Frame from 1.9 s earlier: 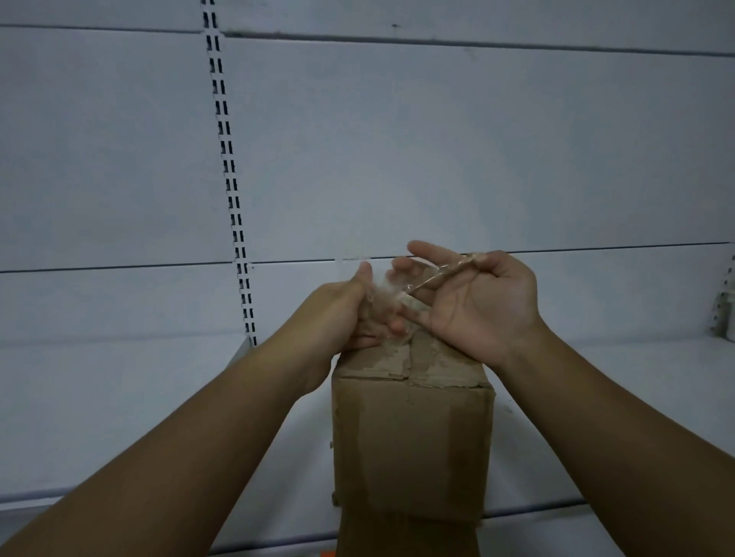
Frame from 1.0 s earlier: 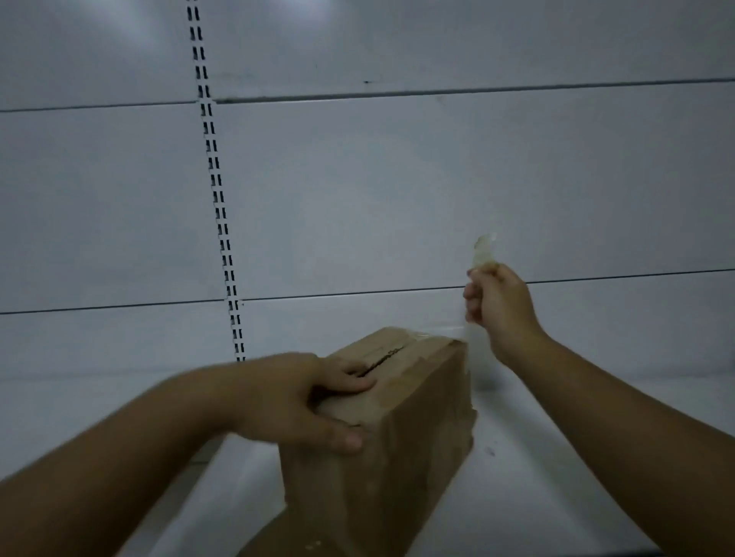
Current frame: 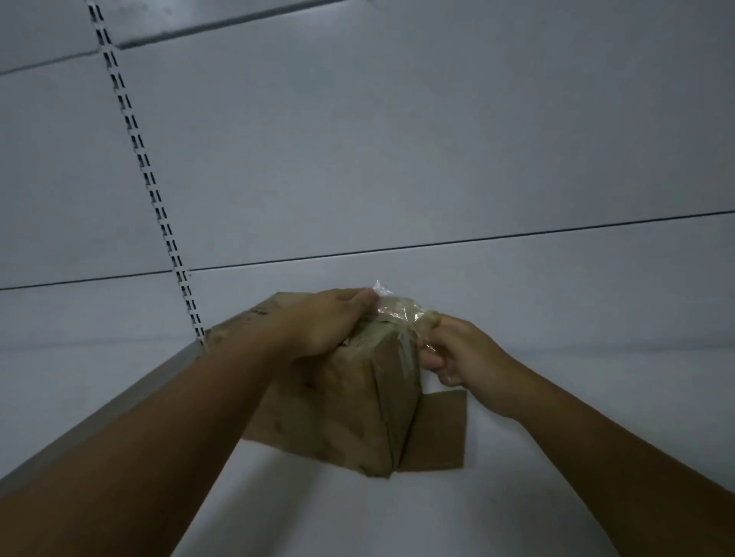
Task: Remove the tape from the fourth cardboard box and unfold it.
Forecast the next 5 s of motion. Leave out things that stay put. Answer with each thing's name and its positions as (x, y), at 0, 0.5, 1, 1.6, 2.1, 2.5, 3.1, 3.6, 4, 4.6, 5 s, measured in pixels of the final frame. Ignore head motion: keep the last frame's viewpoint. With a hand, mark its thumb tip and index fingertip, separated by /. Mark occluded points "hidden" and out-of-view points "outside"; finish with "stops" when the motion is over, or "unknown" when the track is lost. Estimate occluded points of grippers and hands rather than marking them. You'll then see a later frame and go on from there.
brown cardboard box: (339, 390) (342, 393) (342, 389) (341, 392) (343, 391) (348, 385) (345, 390) (348, 392) (358, 369) stops
strip of clear packing tape: (408, 315) (429, 318) (433, 322) (448, 337) (463, 353) (428, 308) (491, 313) (532, 252) (575, 228) outside outside
left hand: (377, 282)/(382, 287) (374, 301)/(383, 293) (373, 306)/(391, 291) (362, 315)/(385, 324) (363, 312)/(373, 322) (376, 306)/(391, 291) (415, 323)/(411, 290) (407, 304)/(416, 296) (512, 275)/(526, 197) outside outside
right hand: (423, 338)/(423, 342) (455, 332)/(464, 343) (455, 347)/(456, 352) (350, 352)/(341, 349) (356, 354)/(367, 350) (453, 296)/(456, 304) (538, 285)/(540, 283) (562, 272)/(557, 274) (648, 213)/(638, 221) outside outside

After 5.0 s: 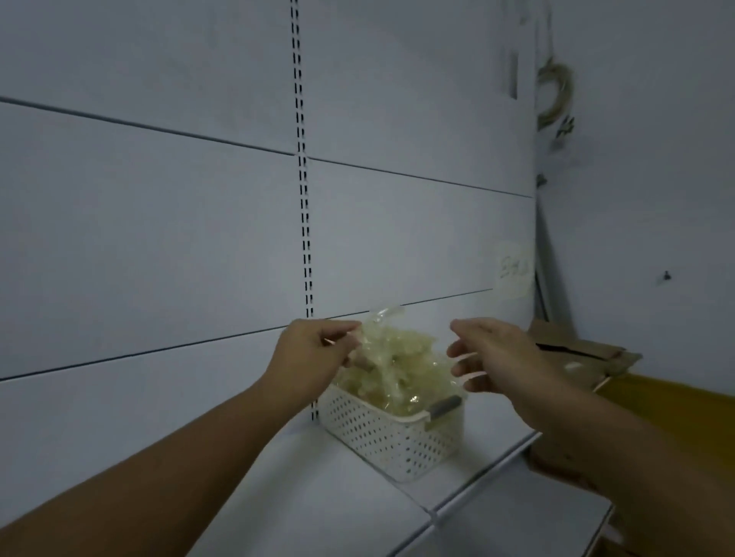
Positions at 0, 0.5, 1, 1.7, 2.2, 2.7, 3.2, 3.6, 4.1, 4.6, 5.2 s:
strip of clear packing tape: (379, 345) (364, 352) (366, 360) hidden hidden hidden hidden hidden hidden hidden hidden
left hand: (354, 335)/(362, 323) (361, 340)/(358, 349) (373, 361)/(362, 385) (339, 329)/(325, 329) outside unknown
right hand: (448, 321)/(443, 330) (361, 347)/(357, 330) (361, 374)/(357, 389) (393, 320)/(378, 327) outside/(109, 492) unknown

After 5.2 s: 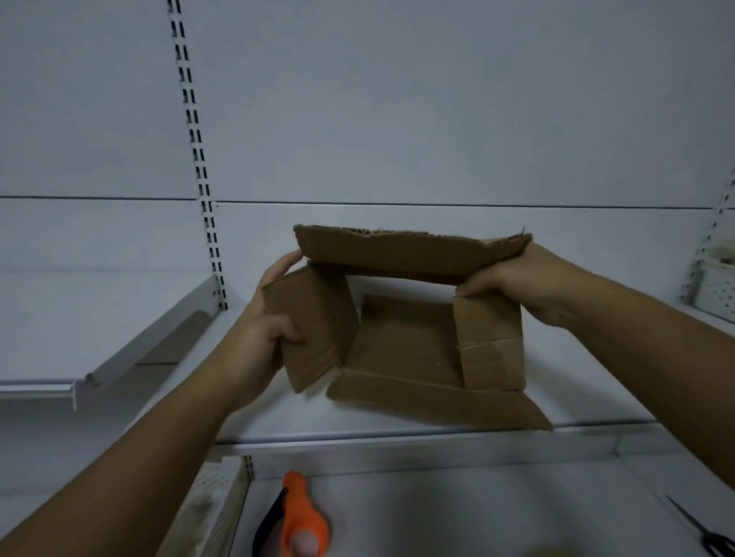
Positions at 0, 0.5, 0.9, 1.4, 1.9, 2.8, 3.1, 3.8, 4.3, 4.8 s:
brown cardboard box: (402, 327) (402, 317) (390, 346) (374, 362) (396, 347) outside outside outside outside outside
left hand: (298, 336)/(303, 252) (307, 344)/(312, 271) (238, 347)/(262, 312) (294, 339)/(302, 340) (315, 328)/(325, 314) outside outside outside outside outside
right hand: (449, 286)/(443, 261) (458, 279)/(445, 260) (445, 365)/(402, 310) (424, 346)/(415, 323) (487, 316)/(498, 323) outside outside outside outside outside

